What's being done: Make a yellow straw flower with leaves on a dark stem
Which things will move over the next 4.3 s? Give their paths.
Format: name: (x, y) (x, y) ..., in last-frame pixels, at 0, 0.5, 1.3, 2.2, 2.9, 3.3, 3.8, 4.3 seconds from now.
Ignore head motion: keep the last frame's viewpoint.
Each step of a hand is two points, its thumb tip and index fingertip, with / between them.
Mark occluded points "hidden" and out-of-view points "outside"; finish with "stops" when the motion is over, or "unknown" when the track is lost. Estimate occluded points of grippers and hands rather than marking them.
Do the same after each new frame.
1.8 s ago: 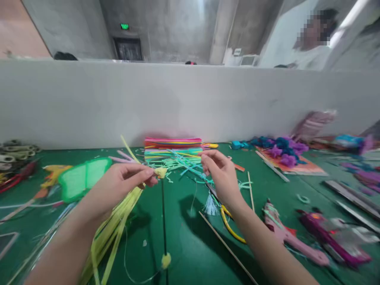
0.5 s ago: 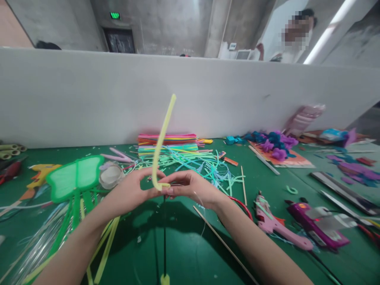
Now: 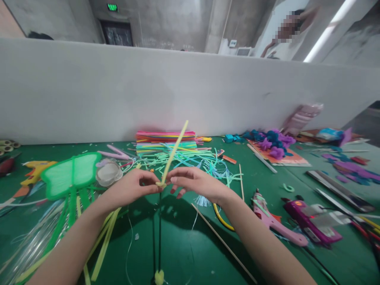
dark stem with yellow ends and wire loops: (160, 232) (167, 232) (169, 230) (167, 242) (171, 245) stops
red and yellow scissors: (223, 212) (223, 212) (223, 204) (227, 219) (202, 211) (210, 214) (210, 214) (197, 208)
curved yellow pipe cleaner piece: (175, 150) (174, 147) (178, 173) (180, 172) (185, 177) (183, 178) (188, 174) (189, 176)
left hand: (162, 188)/(160, 192) (166, 186)/(162, 197) (150, 184)/(158, 185) (137, 199)/(141, 207) (145, 202)/(139, 218) (145, 202)/(137, 216) (144, 203)/(135, 216) (145, 203)/(138, 217)
right hand: (171, 182)/(162, 181) (167, 186)/(167, 186) (237, 218)/(231, 205) (223, 243)/(219, 206) (194, 221)/(196, 199) (204, 221)/(206, 204) (204, 222)/(206, 204) (189, 215)/(194, 199)

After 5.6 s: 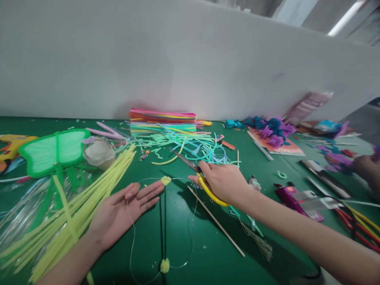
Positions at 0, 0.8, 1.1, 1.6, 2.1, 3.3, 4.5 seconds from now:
dark stem with yellow ends and wire loops: (166, 223) (165, 227) (165, 230) (158, 233) (163, 228) (164, 233) (165, 231)
red and yellow scissors: (203, 179) (214, 183) stops
left hand: (137, 186)/(127, 198) (134, 184)/(125, 200) (137, 181)/(140, 194) (157, 194)/(157, 187) (165, 186)/(164, 189) (166, 190)/(162, 193) (166, 189)/(164, 192)
right hand: (191, 177)/(203, 172) (169, 185)/(167, 184) (170, 185)/(169, 186) (163, 191)/(162, 191) (169, 183)/(167, 181) (172, 184)/(173, 187) (172, 177)/(172, 183)

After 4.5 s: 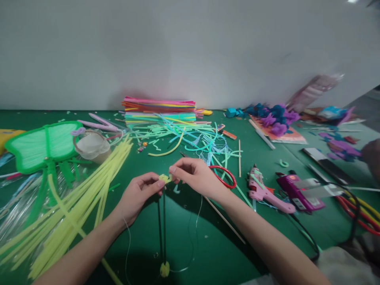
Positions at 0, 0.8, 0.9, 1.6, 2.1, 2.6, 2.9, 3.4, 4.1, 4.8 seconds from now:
right hand: (170, 170)/(171, 175) (229, 176)/(227, 176) (242, 182)/(240, 183) (174, 179)/(172, 173) (167, 170)/(173, 185) (161, 178)/(172, 185) (165, 175)/(171, 182) (165, 171)/(170, 181) (167, 182)/(159, 178) (168, 196)/(160, 186)

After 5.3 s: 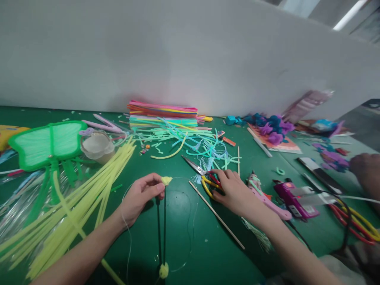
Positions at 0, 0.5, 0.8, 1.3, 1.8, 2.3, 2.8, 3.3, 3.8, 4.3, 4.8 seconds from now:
red and yellow scissors: (207, 178) (230, 181) (204, 213) (202, 216) (202, 216) (202, 206) (201, 200) (202, 196) (205, 191) (216, 171) (205, 171)
left hand: (165, 183)/(164, 187) (163, 177)/(161, 186) (159, 176)/(165, 178) (159, 177)/(166, 179) (159, 177)/(166, 178) (159, 176)/(164, 177) (157, 174)/(163, 176) (159, 176)/(164, 178) (159, 176)/(164, 179) (171, 187)/(171, 176) (174, 192)/(177, 178)
right hand: (217, 187)/(213, 172) (216, 186)/(222, 169) (203, 217)/(200, 192) (196, 219)/(199, 200) (195, 220)/(198, 201) (193, 212)/(198, 194) (209, 201)/(200, 189) (207, 189)/(207, 189) (202, 192)/(212, 191) (209, 180)/(208, 159) (206, 173)/(190, 164)

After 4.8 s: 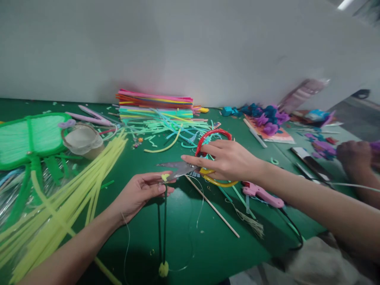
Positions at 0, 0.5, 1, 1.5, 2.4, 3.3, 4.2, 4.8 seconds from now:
left hand: (168, 187)/(171, 173) (168, 187)/(171, 176) (167, 189)/(169, 178) (164, 187)/(165, 175) (168, 192)/(169, 180) (144, 166)/(165, 175) (159, 180)/(156, 186) (156, 180)/(157, 184)
right hand: (201, 166)/(184, 158) (201, 169)/(192, 157) (198, 156)/(194, 153) (195, 159)/(192, 155) (194, 157)/(205, 159) (195, 169)/(197, 160) (163, 182)/(166, 185) (163, 183)/(164, 183)

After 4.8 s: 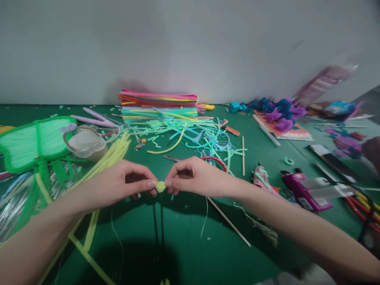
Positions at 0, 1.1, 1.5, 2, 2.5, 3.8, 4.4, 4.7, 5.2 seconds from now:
dark stem with yellow ends and wire loops: (163, 234) (162, 238) (164, 238) (162, 238) (161, 237) (162, 237) (161, 222) (162, 230) (163, 236)
curved yellow pipe cleaner piece: (173, 147) (173, 147) (173, 147) (173, 147) (173, 147) (173, 147) (173, 147) (164, 151) (202, 185)
left hand: (157, 186)/(159, 189) (156, 190)/(152, 195) (163, 191)/(162, 193) (161, 192)/(159, 194) (157, 180)/(157, 191) (137, 158)/(153, 185) (166, 196)/(168, 194) (158, 187)/(170, 187) (141, 180)/(157, 182)
right hand: (164, 189)/(166, 189) (165, 188)/(166, 194) (167, 186)/(171, 195) (165, 187)/(170, 194) (165, 178)/(167, 188) (155, 193)/(161, 190) (171, 148)/(167, 144) (169, 148)/(169, 150) (193, 193)/(182, 193)

